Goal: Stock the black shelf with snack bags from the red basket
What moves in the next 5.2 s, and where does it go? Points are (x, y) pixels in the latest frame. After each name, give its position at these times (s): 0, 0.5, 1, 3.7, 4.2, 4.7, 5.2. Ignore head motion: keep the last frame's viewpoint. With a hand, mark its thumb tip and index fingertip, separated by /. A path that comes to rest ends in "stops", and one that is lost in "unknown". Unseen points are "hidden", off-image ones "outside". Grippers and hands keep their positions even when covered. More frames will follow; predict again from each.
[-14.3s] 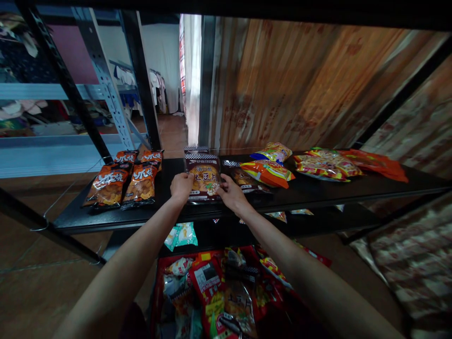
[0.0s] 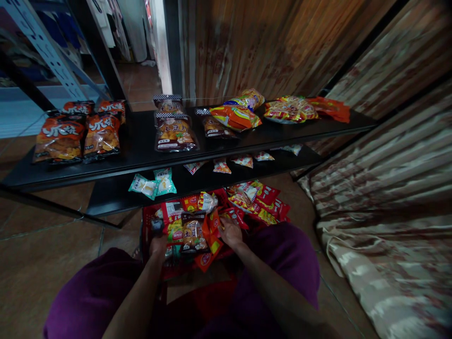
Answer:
flat orange snack packet: (210, 240) hidden hidden (204, 249) stops
red and yellow patterned snack bag: hidden hidden hidden (223, 212) (225, 207) (252, 202) (252, 207)

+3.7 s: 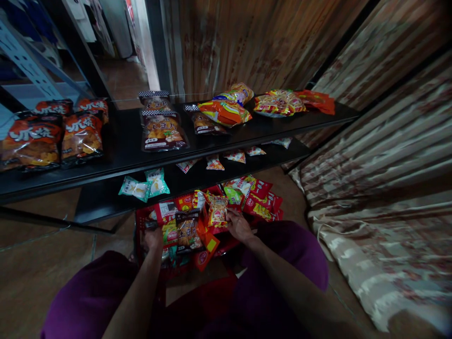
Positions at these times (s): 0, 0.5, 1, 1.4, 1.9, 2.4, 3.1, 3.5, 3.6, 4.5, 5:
brown potato chip bag with checkered edge: (187, 232) (187, 233) (196, 231) (196, 230) (194, 224) (187, 224) (185, 224) (178, 214) (177, 212) (175, 217) (176, 207)
red and yellow patterned snack bag: (217, 211) (219, 205) (245, 198) (245, 204) stops
left hand: (161, 225)/(158, 224) (177, 232)/(175, 228) (189, 238)/(187, 240) (193, 240)/(191, 241) (192, 236)/(191, 233) (179, 209)/(176, 210) (175, 198)/(173, 201) (164, 188)/(164, 187) (163, 184)/(164, 183) (181, 210)/(183, 205) (182, 206)/(183, 200)
right hand: (230, 226)/(226, 225) (239, 211)/(234, 210) (254, 208)/(251, 206) (223, 214)/(218, 211) (204, 208)/(203, 209) (197, 207)/(196, 205) (204, 190)/(203, 193) (208, 223)/(198, 209) (206, 227)/(198, 210) (199, 229)/(193, 216) (199, 223)/(193, 212)

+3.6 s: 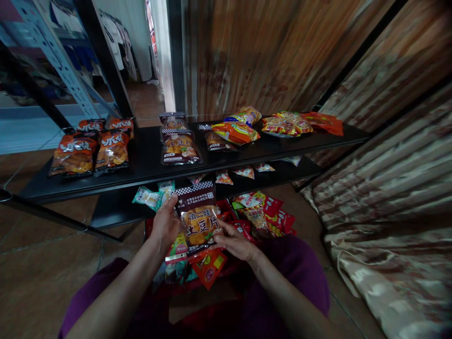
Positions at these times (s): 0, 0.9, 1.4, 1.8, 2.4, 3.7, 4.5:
brown potato chip bag with checkered edge: (198, 218) (195, 223) (198, 216) (198, 225) (195, 226) (189, 227) (191, 225)
left hand: (179, 194)/(179, 194) (194, 220)/(195, 215) (195, 216)/(196, 211) (188, 205)/(187, 203) (182, 203)/(182, 203) (175, 207)/(179, 203) (175, 210)/(182, 206)
right hand: (217, 239)/(209, 221) (209, 241)/(204, 228) (210, 234)/(204, 223) (212, 240)/(206, 230) (207, 244)/(205, 232) (201, 245)/(198, 235) (203, 241)/(201, 229)

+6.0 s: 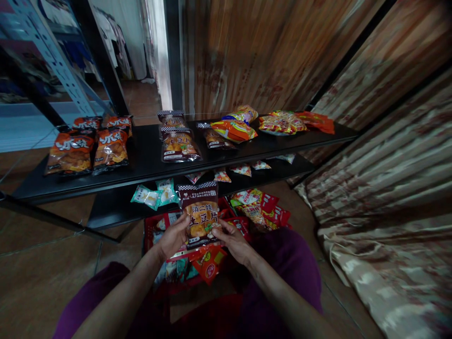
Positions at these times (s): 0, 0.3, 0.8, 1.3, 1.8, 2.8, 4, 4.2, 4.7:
brown potato chip bag with checkered edge: (201, 215) (200, 211) (199, 217) (200, 223) (203, 228) (204, 230) (200, 223) stops
left hand: (193, 218)/(198, 210) (187, 211)/(195, 207) (187, 213)/(196, 211) (187, 219)/(193, 215) (193, 224)/(197, 220) (191, 220)/(191, 215) (176, 212)/(190, 212) (175, 211)/(185, 208) (167, 206)/(176, 202)
right hand: (213, 231)/(209, 221) (215, 232)/(213, 223) (214, 238)/(210, 226) (218, 213)/(215, 208) (216, 207)/(221, 211) (216, 222)/(224, 226) (226, 232)/(222, 224) (224, 236)/(223, 227) (222, 241)/(221, 234)

